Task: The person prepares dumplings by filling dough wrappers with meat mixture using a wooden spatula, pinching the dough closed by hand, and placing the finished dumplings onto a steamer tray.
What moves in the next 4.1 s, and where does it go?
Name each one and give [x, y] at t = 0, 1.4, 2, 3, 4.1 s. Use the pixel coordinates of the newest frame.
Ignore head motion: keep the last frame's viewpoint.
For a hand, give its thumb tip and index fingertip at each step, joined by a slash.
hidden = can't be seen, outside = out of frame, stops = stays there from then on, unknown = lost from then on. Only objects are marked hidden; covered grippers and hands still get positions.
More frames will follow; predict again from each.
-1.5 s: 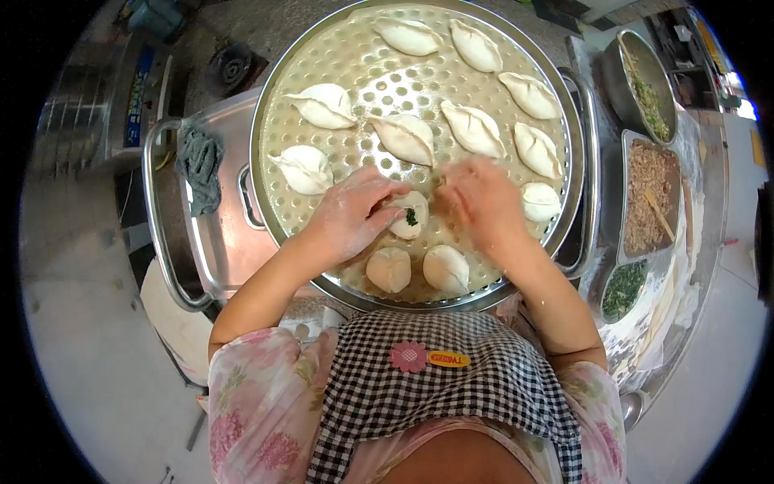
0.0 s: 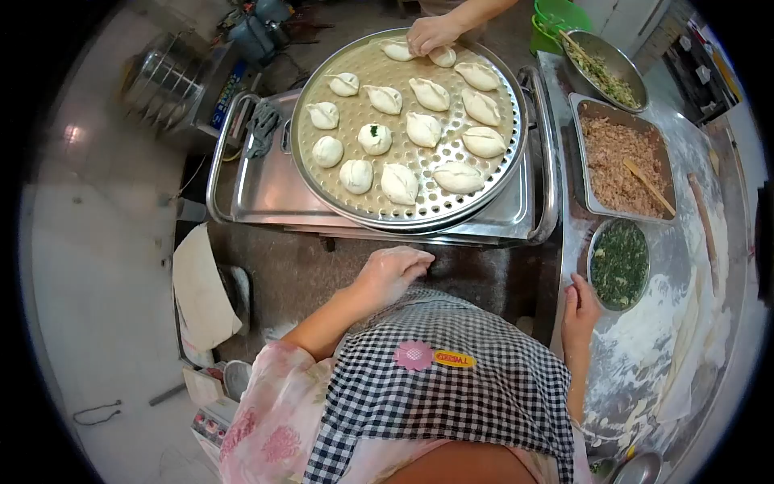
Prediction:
round perforated steamer tray: [408, 131] [428, 124] [456, 113] stops
left hand: [421, 270]/[428, 257] [477, 230]/[506, 227] [652, 331]/[660, 334] [682, 301]/[684, 302] [661, 321]/[666, 321]
right hand: [574, 288]/[575, 276] [565, 357]/[569, 345] [621, 425]/[625, 419] [644, 429]/[643, 427] [658, 381]/[669, 373]

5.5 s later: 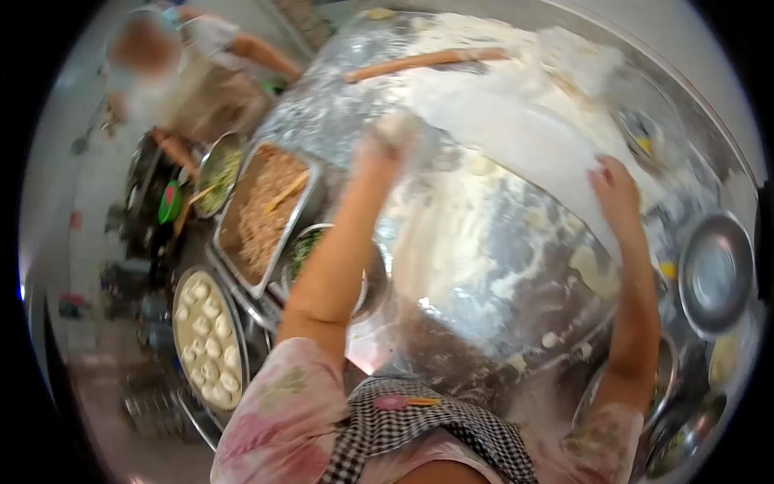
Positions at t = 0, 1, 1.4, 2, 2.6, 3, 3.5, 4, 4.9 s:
white cloth dough cover: [520, 133] [580, 115] [556, 163] stops
dough ball / dumpling wrapper: [399, 126] [526, 221] [503, 331] [475, 363] [475, 363] [475, 363] [470, 368] [465, 361] [457, 350]
long dough scrap: [593, 270] [593, 270] [593, 270] [590, 268] [559, 309] [541, 306] [494, 306] stops
left hand: [396, 123]/[401, 120] [534, 211]/[534, 208] [509, 339]/[518, 325] [489, 335]/[491, 325] [554, 321]/[568, 288] [536, 307]/[538, 307] [475, 358]/[485, 333] [463, 380]/[483, 351] [452, 350]/[457, 328]
right hand: [595, 174]/[600, 159] [638, 125]/[639, 130] [658, 165]/[659, 155] [599, 285]/[603, 272] [562, 311]/[562, 301] [564, 304]/[566, 290] [488, 368]/[496, 356] [502, 417]/[506, 408] [479, 390]/[485, 376]

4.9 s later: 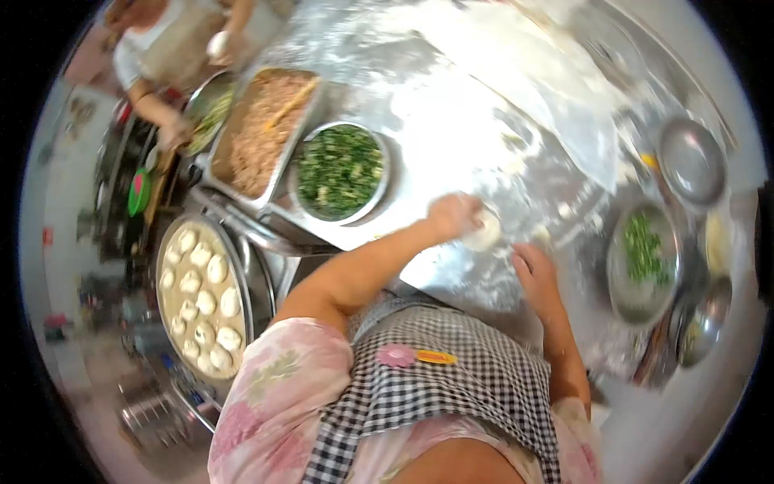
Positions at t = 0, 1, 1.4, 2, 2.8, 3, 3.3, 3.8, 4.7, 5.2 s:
dough ball / dumpling wrapper: [481, 230] [180, 218] [162, 208] [192, 136] [182, 144] [184, 143] [184, 144] [185, 143] [199, 122] [218, 118]
wooden spatula: [291, 103] [284, 116] [209, 98] [208, 100] [207, 103] [222, 114] [215, 103] [215, 104] [213, 105] [218, 114]
left hand: [478, 227]/[476, 209] [180, 206]/[188, 210] [166, 200]/[166, 201] [196, 129]/[193, 124] [187, 132]/[185, 132] [190, 131]/[186, 131] [189, 132]/[185, 133] [188, 131]/[186, 132] [209, 117]/[204, 117] [222, 121]/[218, 121]
right hand: [517, 258]/[518, 244] [304, 102]/[308, 97] [222, 79]/[219, 80] [221, 104]/[226, 104] [210, 87]/[214, 87] [220, 107]/[224, 103] [216, 91]/[220, 89] [216, 98]/[219, 97] [219, 96]/[224, 94] [221, 113]/[224, 115]

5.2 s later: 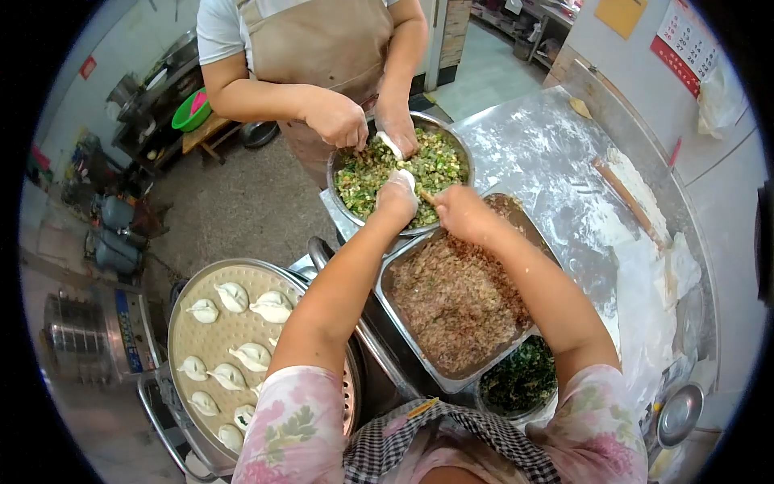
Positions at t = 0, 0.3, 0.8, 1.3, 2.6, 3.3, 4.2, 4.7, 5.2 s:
dough ball / dumpling wrapper: [405, 183] [400, 180] [401, 183] [399, 180] [399, 191] [380, 203] [337, 345] [355, 440] [350, 470]
wooden spatula: [427, 197] [433, 192] [443, 183] [416, 192] [440, 165] [404, 200] [455, 213] stops
left hand: [411, 196]/[401, 186] [407, 193]/[390, 177] [409, 199]/[391, 180] [406, 191]/[389, 170] [412, 199]/[398, 172] [397, 214]/[398, 186] [365, 374]/[342, 291] [394, 461]/[375, 408] [370, 462]/[359, 446]
right hand: [441, 209]/[438, 210] [462, 184]/[465, 190] [458, 193]/[455, 196] [435, 200]/[431, 204] [440, 212]/[433, 198] [455, 219]/[431, 204] [359, 344]/[348, 323] [375, 441]/[361, 429] [370, 483]/outside

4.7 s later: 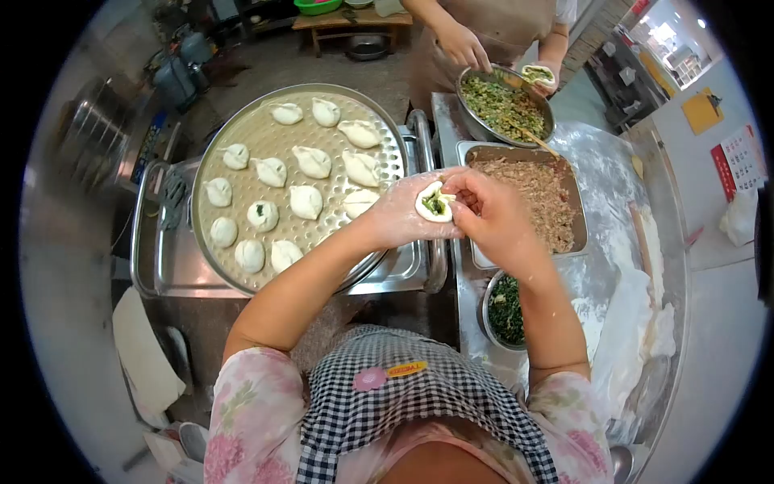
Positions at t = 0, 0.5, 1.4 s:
dough ball / dumpling wrapper: [435, 202] [391, 253] [239, 240]
left hand: [464, 233]/[470, 180] [412, 260]/[404, 245] [218, 226]/[231, 214]
right hand: [458, 205]/[452, 189] [419, 261]/[402, 251] [265, 240]/[265, 245]

